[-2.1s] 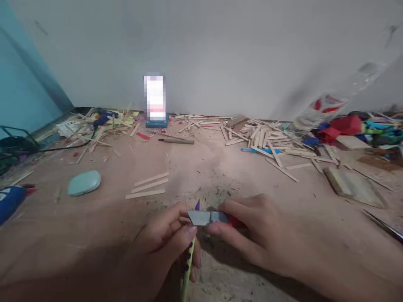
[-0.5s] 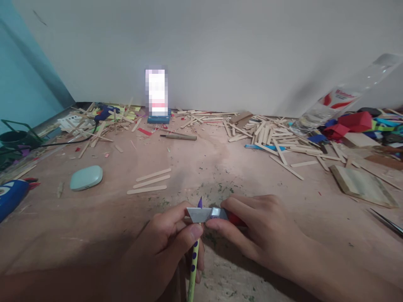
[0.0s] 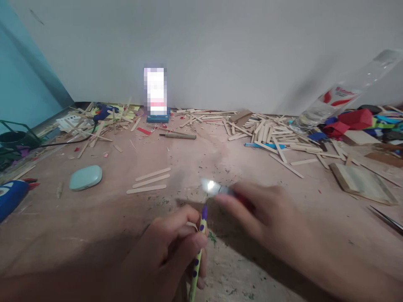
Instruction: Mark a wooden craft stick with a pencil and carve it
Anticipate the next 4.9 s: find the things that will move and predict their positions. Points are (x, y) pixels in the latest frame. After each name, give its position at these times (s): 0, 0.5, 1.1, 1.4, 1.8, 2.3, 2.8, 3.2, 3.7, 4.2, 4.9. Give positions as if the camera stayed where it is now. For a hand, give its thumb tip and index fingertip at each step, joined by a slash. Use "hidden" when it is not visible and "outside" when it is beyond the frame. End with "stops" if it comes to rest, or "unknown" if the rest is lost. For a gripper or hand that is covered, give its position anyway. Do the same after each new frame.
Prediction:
red utility knife: (241, 198) (242, 210) (235, 220) (234, 219) (231, 216) (241, 196) (246, 197) (234, 217) (232, 215) (230, 215) (248, 197)
right hand: (217, 196)/(244, 213) (218, 211)/(241, 223) (210, 224)/(235, 231) (209, 223)/(234, 229) (208, 220)/(232, 228) (215, 196)/(242, 212) (220, 195)/(247, 212) (216, 224)/(231, 230) (213, 221)/(229, 228) (212, 220)/(227, 227) (226, 197)/(247, 212)

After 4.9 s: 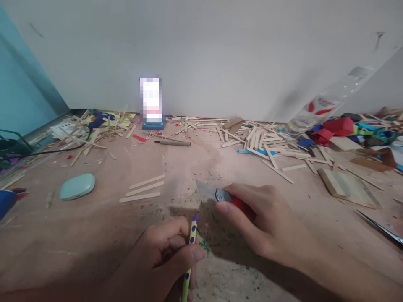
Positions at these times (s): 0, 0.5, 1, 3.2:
red utility knife: (238, 204) (226, 225) stops
left hand: (205, 243)/(194, 259) (203, 239)/(203, 247) (199, 239)/(201, 251) unknown
right hand: (217, 204)/(238, 219) (210, 233)/(223, 237) (207, 231)/(224, 235) (207, 234)/(217, 235)

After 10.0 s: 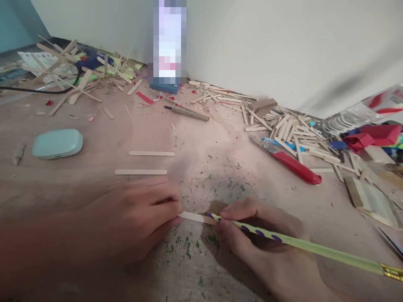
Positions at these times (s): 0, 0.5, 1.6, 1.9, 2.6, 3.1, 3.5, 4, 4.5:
yellow-green pencil with purple dots: (302, 244) (288, 260) (271, 251) (269, 248) (269, 249) (268, 250) (268, 249) (265, 249) (264, 250)
left hand: (180, 213)/(180, 221) (175, 219)/(179, 225) (176, 224)/(174, 244) (175, 224)/(167, 246) (174, 225)/(169, 250) (177, 224)/(172, 237) (175, 222)/(170, 237) (173, 224)/(166, 241) (169, 228)/(173, 247)
right hand: (218, 218)/(224, 230) (213, 226)/(217, 237) (205, 223)/(213, 235) (202, 223)/(211, 235) (202, 223)/(206, 236) stops

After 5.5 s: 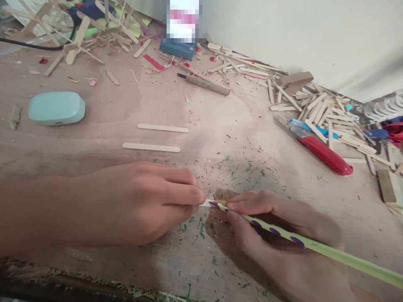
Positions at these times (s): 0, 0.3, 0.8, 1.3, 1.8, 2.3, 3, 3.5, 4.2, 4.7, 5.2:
yellow-green pencil with purple dots: (307, 243) (308, 243) (311, 243) (315, 245) (319, 246) (325, 242) (324, 246) (325, 242) (323, 243) (322, 240) (317, 246)
left hand: (192, 207)/(180, 223) (196, 204)/(184, 220) (201, 210)/(185, 222) (202, 208)/(184, 222) (203, 208)/(186, 220) (203, 208)/(186, 223) (200, 211)/(186, 223) (202, 206)/(186, 222) (202, 203)/(183, 225) (204, 203)/(188, 227) (202, 206)/(179, 227)
right hand: (225, 208)/(232, 222) (225, 208)/(232, 220) (227, 208)/(235, 220) (229, 209)/(237, 223) (230, 207)/(240, 220) (238, 205)/(246, 221) (236, 208)/(248, 226) (237, 208)/(247, 222) (236, 206)/(244, 220) (235, 207)/(243, 221) (226, 211)/(234, 226)

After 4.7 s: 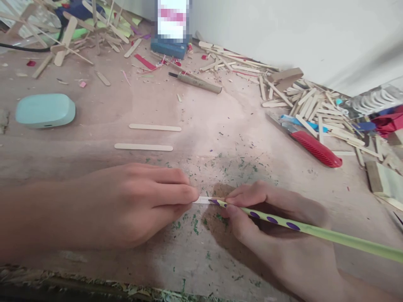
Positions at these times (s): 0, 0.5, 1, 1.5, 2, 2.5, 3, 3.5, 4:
yellow-green pencil with purple dots: (306, 228) (301, 234) (302, 235) (304, 234) (380, 236) (394, 236) (360, 233) (319, 224) (340, 211)
wooden craft stick: (202, 200) (201, 200) (201, 200) (201, 200) (221, 201) (219, 208) (229, 183) (226, 180) (266, 126)
left hand: (192, 198)/(180, 223) (190, 201)/(172, 224) (188, 205)/(171, 221) (187, 203)/(174, 223) (201, 218)/(205, 217) (171, 135)/(172, 141) (165, 133)/(166, 142) (159, 128)/(161, 138) (163, 139)/(168, 151)
right hand: (227, 201)/(234, 215) (218, 206)/(225, 220) (220, 203)/(228, 220) (222, 204)/(233, 219) (255, 193)/(266, 212) (287, 168)/(267, 169) (278, 166)/(250, 164) (258, 175)/(240, 162) (289, 156)/(255, 145)

